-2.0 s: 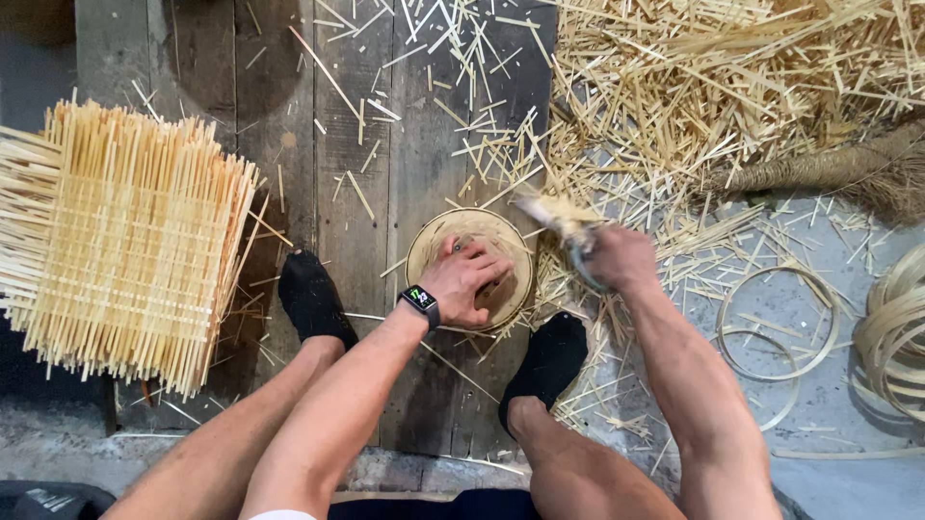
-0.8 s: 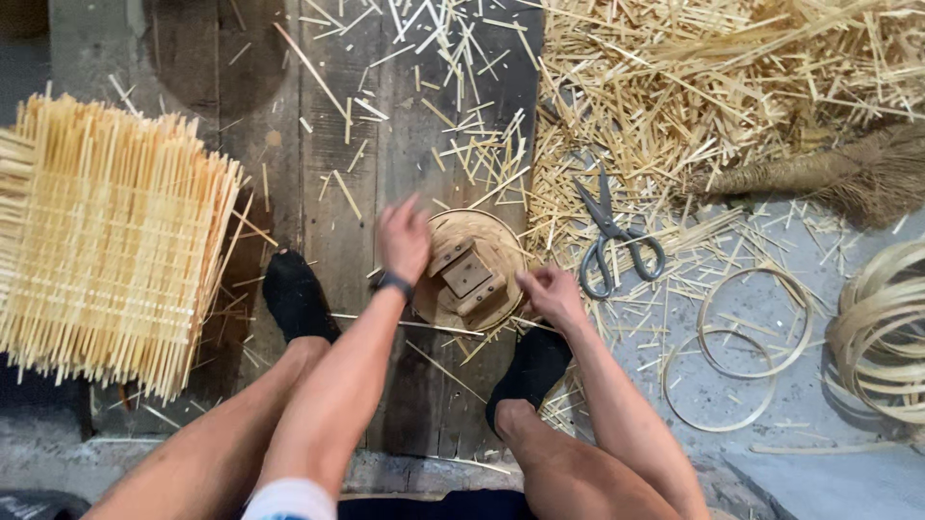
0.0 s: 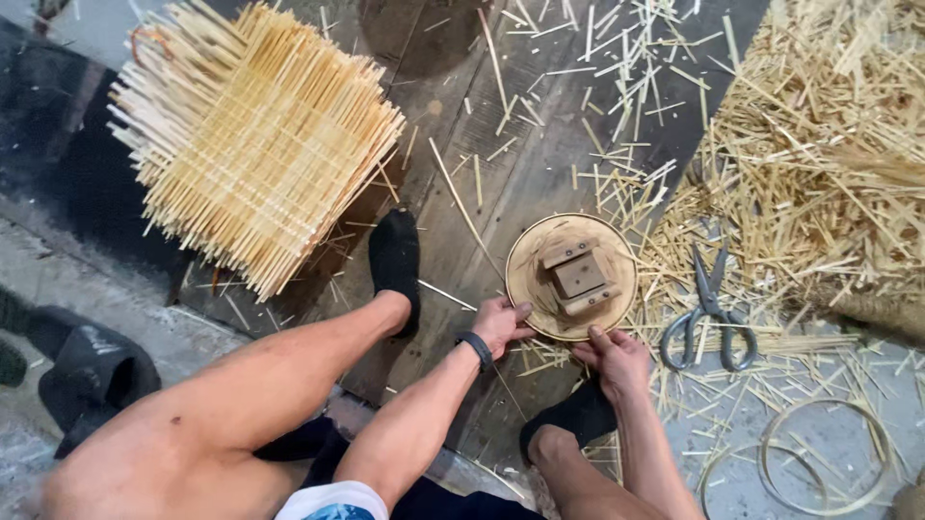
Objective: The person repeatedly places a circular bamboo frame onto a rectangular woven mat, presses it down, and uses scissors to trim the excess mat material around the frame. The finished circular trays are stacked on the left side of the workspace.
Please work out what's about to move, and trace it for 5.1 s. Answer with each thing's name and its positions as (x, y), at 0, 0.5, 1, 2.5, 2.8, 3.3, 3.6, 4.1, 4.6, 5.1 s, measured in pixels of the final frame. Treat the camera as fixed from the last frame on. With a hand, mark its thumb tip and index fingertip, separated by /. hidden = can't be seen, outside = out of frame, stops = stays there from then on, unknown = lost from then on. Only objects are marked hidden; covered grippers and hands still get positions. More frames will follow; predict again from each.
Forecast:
round wooden mold with handle: (574, 277) (618, 284) (626, 310) (582, 264) (568, 271) hidden hidden hidden hidden hidden
round woven bamboo tray: (571, 276) (613, 265) (571, 245) hidden hidden hidden hidden hidden hidden hidden
woven bamboo mat: (267, 149) (267, 149) (267, 149) (281, 133) (468, 159) (563, 250) (551, 249) (546, 227) (570, 235) (570, 235)
thin bamboo hoop: (825, 456) (825, 456) (825, 456) (825, 456) (825, 456) (825, 456) (825, 456) (852, 447) (739, 378) (631, 322)
left hand: (528, 305)/(533, 301) (562, 291)/(562, 269) (538, 207)/(542, 208) (337, 158)/(321, 144) (478, 260)/(495, 228) (530, 279)/(511, 229) (531, 275)/(521, 228) (535, 270)/(526, 219) (677, 186)/(673, 200) (553, 187)/(542, 219)
right hand: (595, 329)/(589, 331) (655, 290)/(614, 279) (660, 329)/(633, 302) (618, 305)/(612, 293) (686, 299)/(646, 282) (634, 298)/(634, 287) (633, 295)/(628, 285) (760, 436)/(767, 438) (795, 467)/(770, 427) (769, 273)/(735, 312)

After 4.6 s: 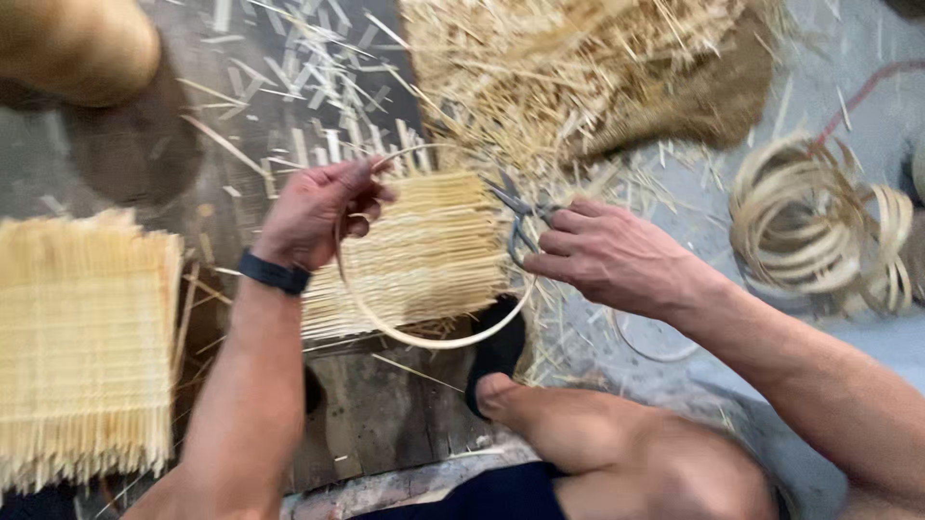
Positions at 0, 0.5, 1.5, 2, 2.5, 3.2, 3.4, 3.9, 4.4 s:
woven bamboo mat: (405, 253) (405, 253) (405, 253) (405, 253) (405, 253) (400, 246) (395, 250) (406, 279) (409, 222)
thin bamboo hoop: (437, 246) (362, 273) (357, 252) (363, 257) (367, 255) (363, 235) (353, 233) (372, 253) (399, 237)
left hand: (355, 160)/(377, 170) (295, 220)/(306, 246) (322, 267)/(313, 257) (323, 265)/(311, 264) (326, 267)/(318, 265) (362, 200)/(360, 192) (360, 203)/(361, 199) (366, 208)/(368, 217) (394, 259)/(395, 240)
right hand: (572, 275)/(539, 263) (463, 172)/(469, 210) (434, 233)/(439, 218) (434, 234)/(442, 225) (437, 236)/(442, 229) (363, 320)/(351, 272) (361, 297)/(353, 265) (400, 205)/(401, 214) (587, 213)/(593, 217)

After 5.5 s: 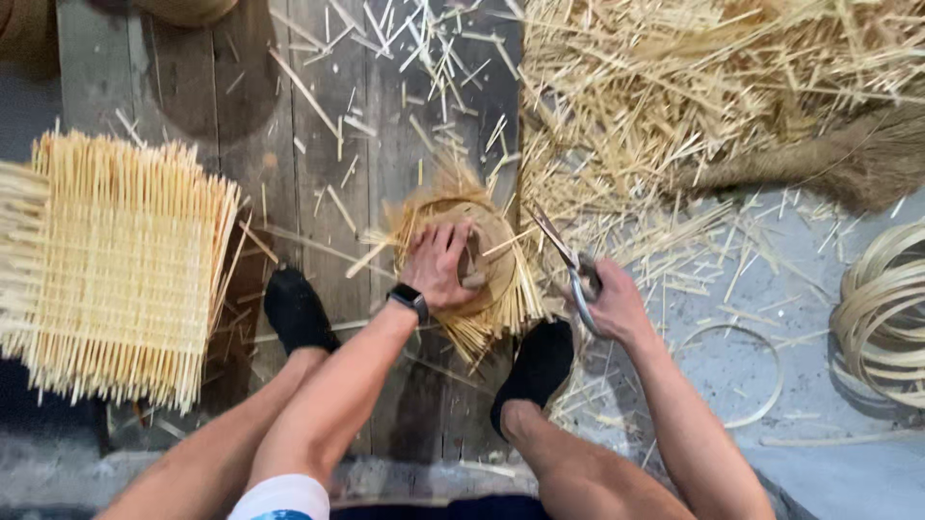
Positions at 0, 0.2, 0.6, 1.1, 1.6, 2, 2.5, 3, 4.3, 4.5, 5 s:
metal scissors: (572, 267) (535, 244) (537, 238) (543, 240) (548, 241) (547, 238) (534, 238) (525, 231) (532, 239) (524, 234) (514, 227)
left hand: (480, 291)/(470, 215) (491, 280)/(444, 217) (480, 289)/(462, 221) (464, 304)/(485, 236) (492, 280)/(430, 224) (481, 290)/(435, 224) (483, 300)/(458, 229) (491, 292)/(478, 230) (490, 290)/(469, 233) (485, 297)/(478, 237) (467, 315)/(489, 267)
right hand: (563, 289)/(586, 272) (541, 268)/(572, 248) (556, 250)/(582, 238) (560, 245)/(577, 235) (564, 253)/(579, 238) (564, 244)/(574, 238) (568, 246)/(574, 228) (559, 248)/(576, 230) (568, 246)/(570, 239) (561, 236)/(568, 223) (561, 240)/(559, 228)

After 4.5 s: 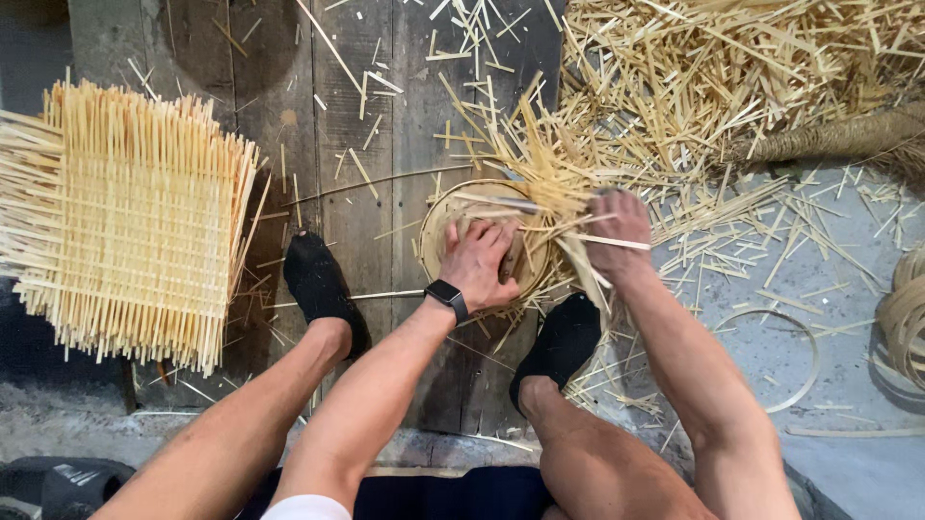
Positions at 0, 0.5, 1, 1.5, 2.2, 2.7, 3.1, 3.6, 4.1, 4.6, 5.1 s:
metal scissors: (556, 215) (546, 206) (675, 274) (745, 134) (622, 190) stops
round wooden mold with handle: (484, 243) (484, 250) (483, 240) (494, 254) (494, 254) (504, 252) (505, 245) (504, 236) (529, 242) (582, 260) (510, 253)
woven bamboo mat: (483, 241) (482, 249) (482, 238) (487, 252) (499, 253) (503, 249) (504, 245) (503, 234) (516, 227) (457, 267) hidden
thin bamboo hoop: (483, 241) (482, 249) (482, 238) (487, 252) (499, 253) (503, 249) (504, 245) (503, 234) (516, 227) (457, 267) hidden
left hand: (512, 279)/(508, 216) (493, 296)/(517, 248) (517, 254)/(499, 214) (476, 243)/(455, 200) (491, 202)/(486, 189) (442, 234)/(438, 233) (441, 234)/(439, 232) (462, 265)/(465, 265) (486, 246)/(484, 215) (410, 255)/(412, 262) (481, 230)/(491, 236)
right hand: (595, 217)/(603, 203) (593, 221)/(592, 208) (666, 304)/(659, 294) (726, 138)/(780, 149) (548, 241)/(551, 242) (553, 269)/(550, 271) (556, 262)/(550, 265) (544, 264)/(537, 269) (554, 244)/(530, 237) (641, 270)/(600, 248) (579, 254)/(539, 238)

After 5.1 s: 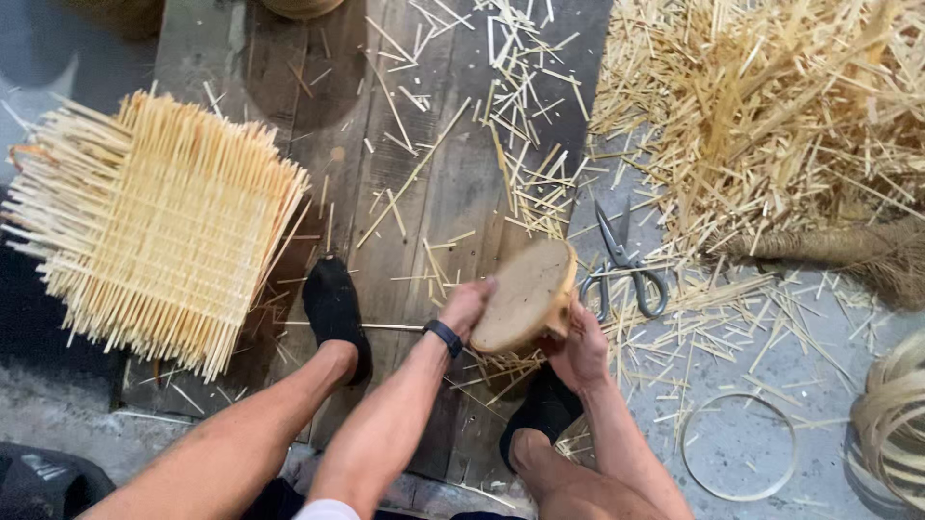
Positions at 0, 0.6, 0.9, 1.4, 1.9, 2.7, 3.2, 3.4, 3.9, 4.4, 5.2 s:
round wooden mold with handle: (525, 296) (486, 266) (488, 262) hidden hidden hidden hidden hidden hidden hidden hidden
woven bamboo mat: (181, 231) (176, 215) (182, 206) (483, 255) (490, 259) (496, 238) (503, 246) stops
thin bamboo hoop: (739, 446) (739, 446) (739, 446) (739, 446) (739, 446) (789, 412) (599, 321) (570, 312) (495, 290) (475, 263) (486, 257)
left hand: (490, 276)/(498, 283) (265, 240)/(236, 226) (263, 245)/(242, 243) (471, 338)/(494, 315) (450, 269)/(416, 209) (480, 324)/(511, 258) (501, 202)/(518, 223) (482, 211)/(486, 244) (411, 203)/(429, 225) (401, 202)/(412, 221) (430, 243)/(426, 231)
right hand: (583, 307)/(547, 289) (542, 289)/(529, 281) (548, 290)/(533, 286) (584, 276)/(563, 268) (557, 289)/(557, 273) (720, 403)/(722, 400) (643, 340)/(670, 306) (682, 241)/(645, 269) (636, 229)/(594, 252) (586, 240)/(576, 246) (556, 251)/(564, 243)

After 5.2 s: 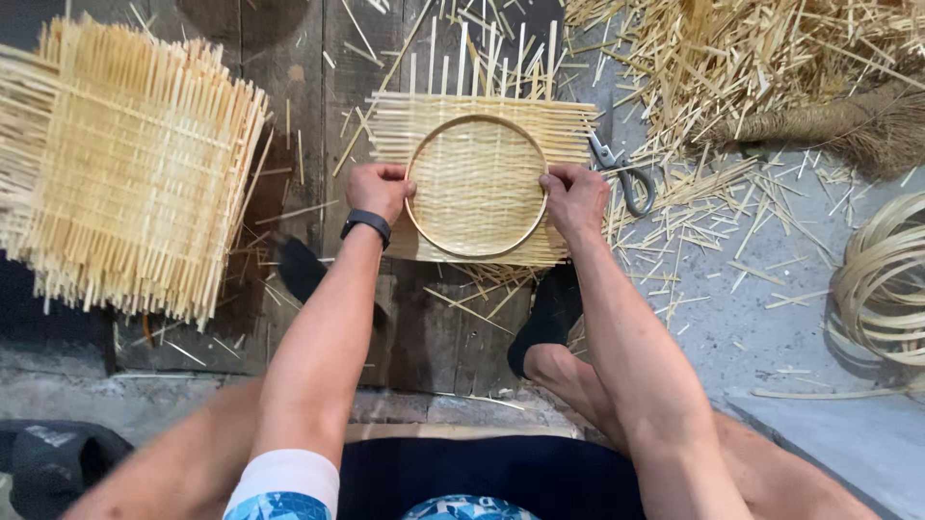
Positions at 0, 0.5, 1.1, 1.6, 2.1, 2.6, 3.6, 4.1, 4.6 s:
metal scissors: (616, 170) (616, 170) (616, 170) (616, 170) (616, 170) (616, 170) (613, 179) (587, 184) (567, 178)
round wooden mold with handle: hidden hidden hidden hidden hidden hidden (496, 171) (505, 184) (508, 198)
woven bamboo mat: (477, 176) (477, 176) (492, 166) (503, 151) (490, 193) (505, 205) (493, 178) (498, 185) (502, 198)
thin bamboo hoop: (477, 186) (481, 187) (486, 178) (496, 142) (493, 161) (516, 194) (514, 163) (520, 158) (524, 172)
left hand: (411, 184)/(405, 172) (416, 187)/(408, 177) (467, 123)/(466, 105) (488, 105)/(485, 104) (481, 123)/(469, 143) (515, 149)/(494, 137) (532, 180)/(461, 138) (523, 215)/(496, 134) (525, 222)/(512, 154)
right hand: (544, 176)/(551, 167) (548, 177)/(554, 167) (462, 250)/(481, 179) (470, 194)/(468, 154) (510, 110)/(512, 131) (550, 135)/(542, 151) (604, 219)/(619, 211) (584, 211)/(607, 189) (585, 196)/(613, 185)

